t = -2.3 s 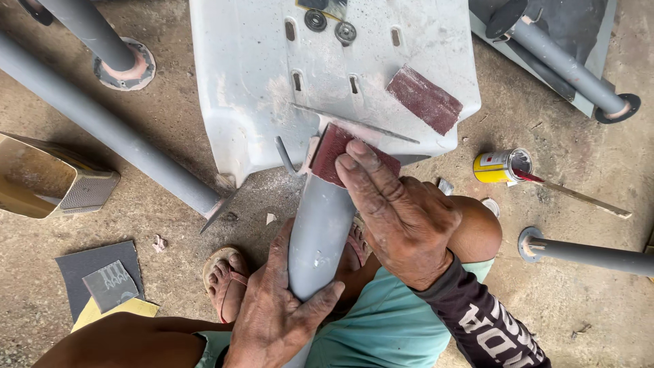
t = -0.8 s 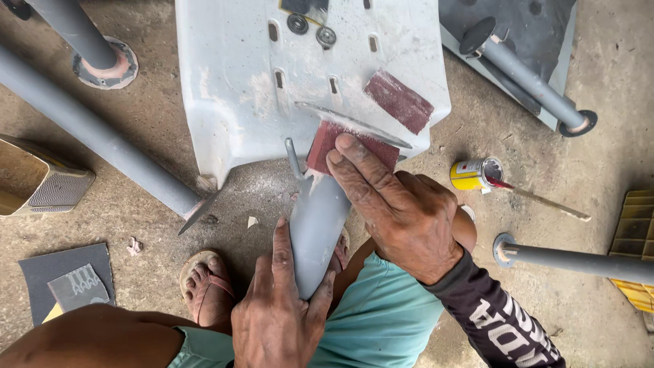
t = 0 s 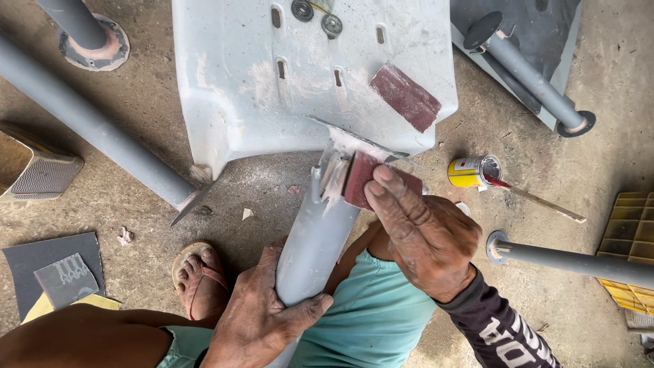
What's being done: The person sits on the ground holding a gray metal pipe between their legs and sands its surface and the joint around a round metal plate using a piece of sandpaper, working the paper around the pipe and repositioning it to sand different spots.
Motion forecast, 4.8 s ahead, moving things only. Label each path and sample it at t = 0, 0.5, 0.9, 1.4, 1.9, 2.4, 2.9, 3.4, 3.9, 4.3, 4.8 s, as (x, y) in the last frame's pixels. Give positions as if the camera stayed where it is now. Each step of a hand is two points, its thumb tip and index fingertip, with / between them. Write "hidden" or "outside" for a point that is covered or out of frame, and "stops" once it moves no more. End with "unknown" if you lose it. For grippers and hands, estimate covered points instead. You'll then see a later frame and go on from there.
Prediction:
gray metal pipe with round plate and hooks: (310, 256) (325, 262) (315, 269) (291, 228) (293, 226) (286, 229) (277, 223) (284, 226) (304, 222) stops
folded dark red sandpaper: (376, 182) (379, 189) (397, 217) (340, 137) (343, 143) (336, 140) (370, 164) (344, 163) (355, 146) (344, 130) (346, 164)
left hand: (327, 297)/(302, 240) (337, 299)/(312, 256) (333, 316)/(305, 244) (316, 263)/(275, 219) (312, 265)/(290, 221) (307, 269)/(276, 217) (292, 272)/(277, 216) (299, 266)/(280, 225) (316, 263)/(292, 229) (320, 263)/(292, 211) (321, 264)/(294, 213)
right hand: (392, 208)/(369, 180) (389, 217)/(368, 196) (410, 225)/(400, 212) (356, 174)/(331, 150) (365, 174)/(336, 145) (348, 163)/(331, 145) (383, 185)/(386, 166) (335, 177)/(366, 145) (365, 175)/(353, 133) (360, 157)/(344, 124) (361, 176)/(329, 151)

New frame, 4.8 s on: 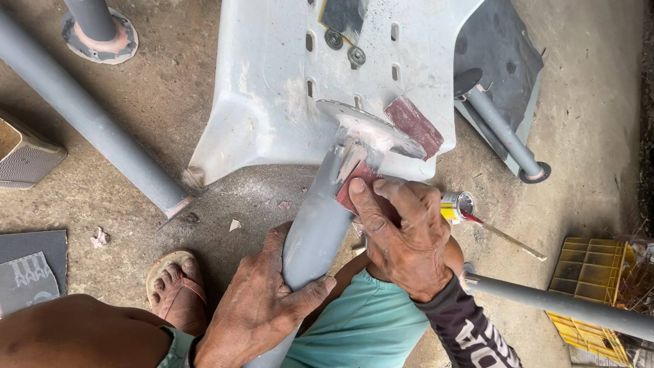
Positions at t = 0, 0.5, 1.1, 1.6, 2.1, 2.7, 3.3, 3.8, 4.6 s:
gray metal pipe with round plate and hooks: (316, 238) (311, 239) (295, 238) (285, 233) (285, 233) (302, 237) (304, 234) (295, 233) (303, 243)
folded dark red sandpaper: (362, 189) (379, 175) (332, 159) (335, 172) (359, 180) (343, 162) (363, 171) (392, 188) (338, 164)
left hand: (329, 283)/(301, 230) (328, 281)/(294, 235) (309, 285)/(291, 244) (287, 284)/(287, 236) (283, 282)/(285, 240) (309, 284)/(309, 241) (308, 284)/(301, 239) (293, 283)/(289, 234) (284, 277)/(315, 253)
right hand: (371, 201)/(353, 176) (387, 194)/(375, 165) (354, 188)/(351, 162) (338, 185)/(341, 163) (373, 193)/(370, 167) (347, 182)/(351, 153) (364, 198)/(364, 156) (396, 200)/(414, 172) (359, 190)/(357, 166)

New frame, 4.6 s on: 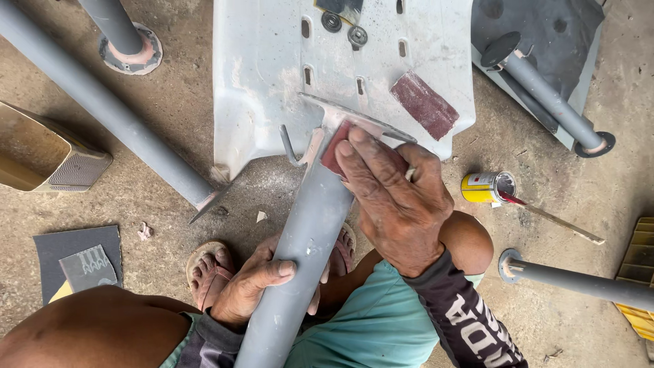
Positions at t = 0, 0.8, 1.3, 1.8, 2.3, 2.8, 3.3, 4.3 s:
gray metal pipe with round plate and hooks: (311, 231) (315, 223) (315, 222) (313, 223) (315, 221) (311, 213) (303, 221) (324, 218)
folded dark red sandpaper: (342, 149) (352, 148) (362, 156) (336, 141) (367, 153) (461, 115) (392, 104) (392, 104)
worn dusty maroon sandpaper: (424, 104) (424, 104) (424, 104) (424, 104) (424, 104) (424, 104) (421, 101) (389, 256)
left hand: (288, 264)/(327, 240) (341, 256)/(303, 178) (338, 253)/(312, 178) (337, 253)/(305, 175) (336, 258)/(304, 180) (331, 255)/(304, 185) (320, 263)/(293, 196) (370, 243)/(368, 231)
right hand: (363, 175)/(353, 150) (358, 179)/(355, 150) (361, 175)/(356, 140) (351, 173)/(346, 141) (363, 181)/(364, 144) (472, 119)/(468, 102) (424, 115)/(441, 93) (422, 236)/(398, 213)

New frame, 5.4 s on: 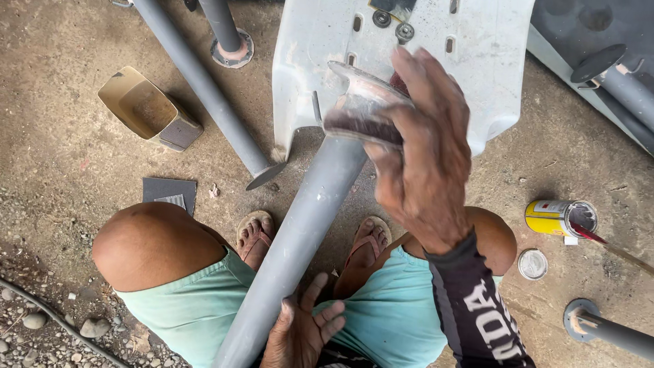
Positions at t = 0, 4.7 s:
worn dusty maroon sandpaper: (363, 128) (331, 60)
right hand: (370, 133)/(381, 103) (352, 99)/(348, 98)

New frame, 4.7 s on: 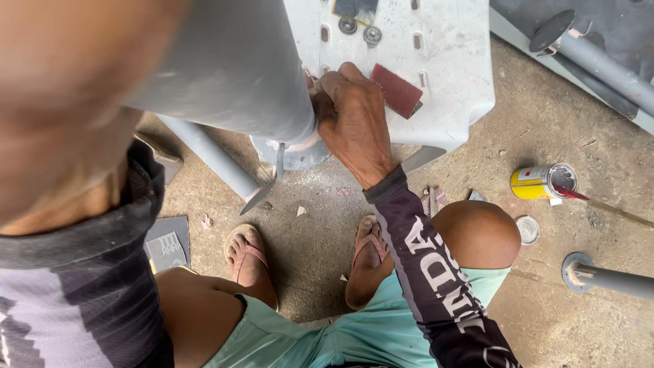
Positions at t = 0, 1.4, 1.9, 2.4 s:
worn dusty maroon sandpaper: (310, 84) (319, 132) (313, 97) (319, 139)
right hand: (333, 112)/(328, 112) (327, 120)/(325, 127) (321, 109)/(316, 114) (328, 135)/(326, 140)

